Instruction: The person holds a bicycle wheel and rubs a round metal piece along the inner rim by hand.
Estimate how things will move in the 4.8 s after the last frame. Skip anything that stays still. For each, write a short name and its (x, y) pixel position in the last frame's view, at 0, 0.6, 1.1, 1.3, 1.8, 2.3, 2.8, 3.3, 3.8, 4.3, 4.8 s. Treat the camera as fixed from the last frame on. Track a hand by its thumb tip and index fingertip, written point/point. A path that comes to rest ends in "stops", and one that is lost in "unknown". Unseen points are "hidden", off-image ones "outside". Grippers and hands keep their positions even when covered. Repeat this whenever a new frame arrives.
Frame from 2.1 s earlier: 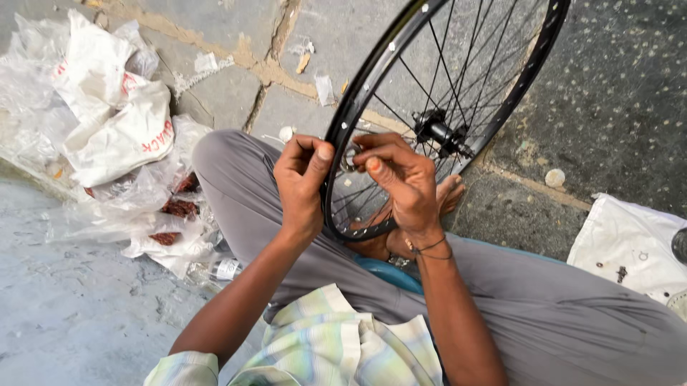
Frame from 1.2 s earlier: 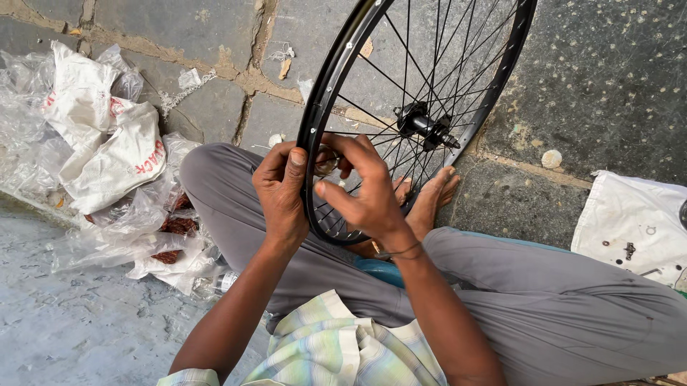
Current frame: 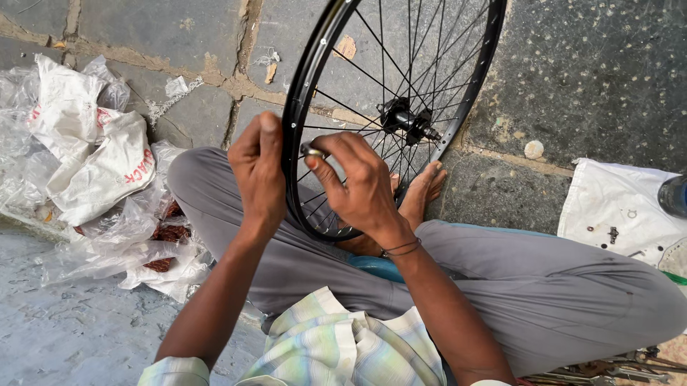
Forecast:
round metal spoke wrench: (313, 151) (309, 160) (306, 162) (303, 160) (310, 163) (306, 157) (304, 161) (308, 163) (337, 181) (301, 186) (311, 184)
left hand: (269, 120)/(286, 148) (283, 161)/(289, 167) (278, 157)/(286, 150) (273, 157)/(291, 151) (282, 158)/(292, 156) (278, 156)/(291, 155) (277, 165)/(285, 155) (286, 162)/(287, 154) (292, 173)/(308, 187) (282, 178)/(295, 176) (285, 179)/(298, 178)
right hand: (308, 161)/(314, 147) (316, 181)/(311, 151) (308, 168)/(312, 154) (311, 196)/(316, 151) (311, 167)/(317, 153) (310, 172)/(313, 134) (316, 190)/(320, 154) (310, 182)/(308, 151) (334, 187)/(335, 167) (313, 212)/(304, 179) (305, 198)/(308, 156)

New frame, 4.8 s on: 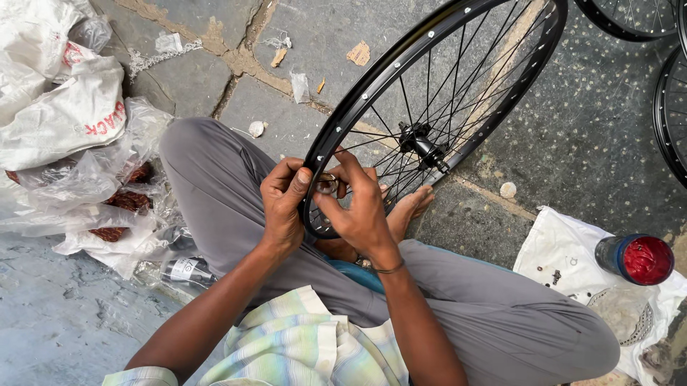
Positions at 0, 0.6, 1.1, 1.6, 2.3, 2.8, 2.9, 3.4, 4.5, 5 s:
round metal spoke wrench: (326, 183) (329, 183) (330, 178) (327, 179) (328, 146) (321, 149) (321, 151) (320, 146) (325, 147) (328, 153)
left hand: (304, 174)/(312, 174) (307, 170)/(316, 173) (306, 171)/(311, 182) (304, 172)/(309, 170) (303, 142)/(306, 148) (297, 139)/(302, 138) (297, 139)/(302, 140) (298, 142)/(302, 140) (302, 141)/(307, 143) (306, 142)/(311, 143)
right hand: (318, 196)/(329, 155) (319, 191)/(334, 148) (325, 201)/(334, 147) (320, 198)/(326, 163) (335, 174)/(335, 135) (330, 172)/(330, 136) (320, 156)/(331, 127) (321, 179)/(322, 138) (327, 159)/(339, 143) (323, 159)/(332, 118)

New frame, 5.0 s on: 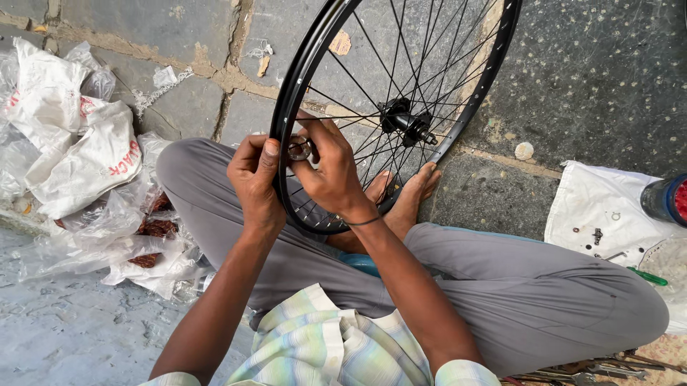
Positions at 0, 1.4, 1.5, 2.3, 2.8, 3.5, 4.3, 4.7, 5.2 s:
black spoked bicycle wheel: (405, 122) (393, 123) (395, 123) (394, 125) (392, 123) (394, 121) (394, 124) (387, 122) (396, 122)
round metal spoke wrench: (299, 148) (291, 162) (297, 163) (303, 167) (297, 163) (300, 160) (304, 163) (318, 147) (290, 156)
left hand: (271, 142)/(281, 142) (265, 158)/(276, 161) (268, 157)/(280, 156) (272, 171)/(282, 153) (273, 159)/(286, 156) (278, 157)/(290, 150) (278, 161)/(299, 154) (269, 118)/(289, 146) (265, 150)/(273, 156)
right hand: (296, 156)/(294, 113) (302, 182)/(291, 158) (303, 173)/(303, 155) (308, 166)/(301, 144) (310, 176)/(307, 165) (310, 172)/(308, 161) (301, 159)/(309, 147) (311, 162)/(327, 144) (299, 173)/(292, 151)

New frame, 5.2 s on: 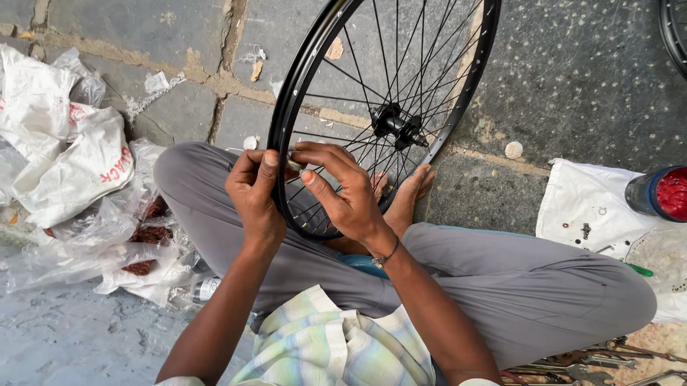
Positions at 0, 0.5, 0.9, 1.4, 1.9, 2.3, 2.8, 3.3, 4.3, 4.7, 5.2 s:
black spoked bicycle wheel: (396, 125) (404, 124) (407, 123) (410, 129) (409, 128) (412, 122) (412, 123) (412, 126) (404, 131) (402, 125) (397, 124)
round metal spoke wrench: (294, 161) (302, 153) (300, 160) (307, 158) (305, 155) (306, 154) (309, 151) (309, 154) (352, 153) (307, 175) (297, 174)
left hand: (269, 155)/(276, 161) (273, 154)/(279, 147) (273, 153)/(286, 146) (280, 160)/(297, 150) (276, 156)/(292, 149) (280, 151)/(286, 142) (282, 154)/(299, 145) (284, 153)/(299, 144) (283, 145)/(302, 169) (279, 166)/(288, 172) (272, 164)/(287, 167)
right hand: (303, 177)/(296, 156) (306, 175)/(310, 157) (299, 176)/(303, 150) (305, 167)/(318, 149) (301, 180)/(314, 168) (309, 159)/(317, 139) (305, 163)/(317, 151) (307, 178)/(319, 170) (344, 162)/(357, 141) (313, 187)/(317, 170) (307, 206)/(298, 170)

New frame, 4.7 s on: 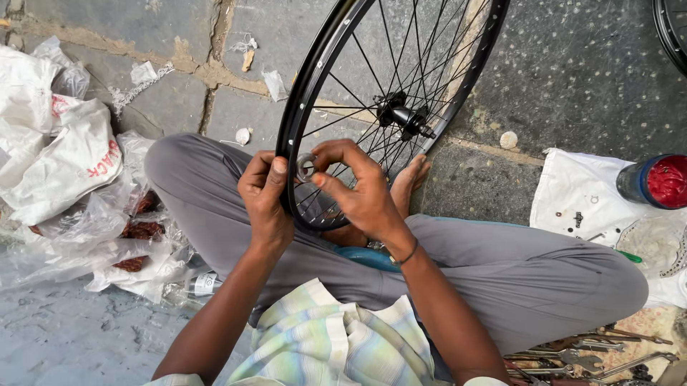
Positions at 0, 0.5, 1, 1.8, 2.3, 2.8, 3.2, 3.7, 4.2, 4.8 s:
round metal spoke wrench: (307, 167) (297, 166) (299, 165) (301, 162) (299, 161) (301, 166) (317, 134) (297, 130) (299, 133) (305, 135)
left hand: (278, 158)/(287, 164) (270, 157)/(285, 159) (269, 152)/(286, 159) (278, 160)/(288, 154) (273, 159)/(294, 149) (277, 161)/(286, 163) (266, 119)/(275, 149) (271, 120)/(277, 125) (272, 126)/(281, 122) (280, 136)/(287, 127)
right hand: (313, 179)/(317, 162) (308, 198)/(298, 162) (305, 181)/(307, 142) (305, 173)/(310, 165) (299, 185)/(304, 164) (303, 162)/(304, 152) (312, 150)/(323, 130) (306, 145)/(306, 119) (297, 148)/(293, 108) (306, 140)/(304, 110)

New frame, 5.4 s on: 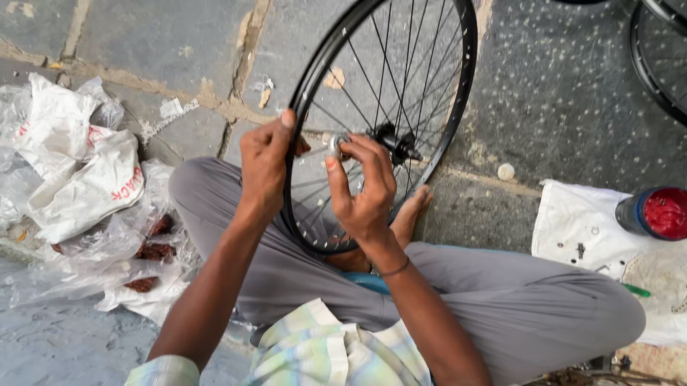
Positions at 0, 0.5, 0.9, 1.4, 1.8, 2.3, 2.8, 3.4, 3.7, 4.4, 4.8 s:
black spoked bicycle wheel: (392, 144) (391, 148) (391, 145) (389, 149) (390, 144) (389, 145) (390, 147) (393, 145) (391, 151) (402, 151) (407, 146)
round metal spoke wrench: (338, 146) (308, 171) (302, 168) (312, 175) (313, 170) (307, 171) (306, 168) (309, 170) (334, 161) (306, 172) (308, 173)
left hand: (287, 115)/(301, 148) (282, 163)/(290, 173) (280, 164)/(289, 170) (287, 165)/(293, 166) (288, 166)/(297, 167) (285, 160)/(295, 166) (286, 162)/(300, 169) (287, 155)/(296, 170) (286, 137)/(281, 174) (284, 167)/(300, 166) (288, 167)/(295, 163)
right hand: (334, 160)/(346, 147) (316, 183)/(309, 174) (315, 177)/(309, 169) (314, 177)/(320, 158) (317, 171)/(315, 147) (318, 184)/(316, 175) (301, 185)/(308, 169) (304, 171)/(311, 159) (331, 172)/(344, 158) (303, 188)/(308, 156) (312, 168)/(315, 156)

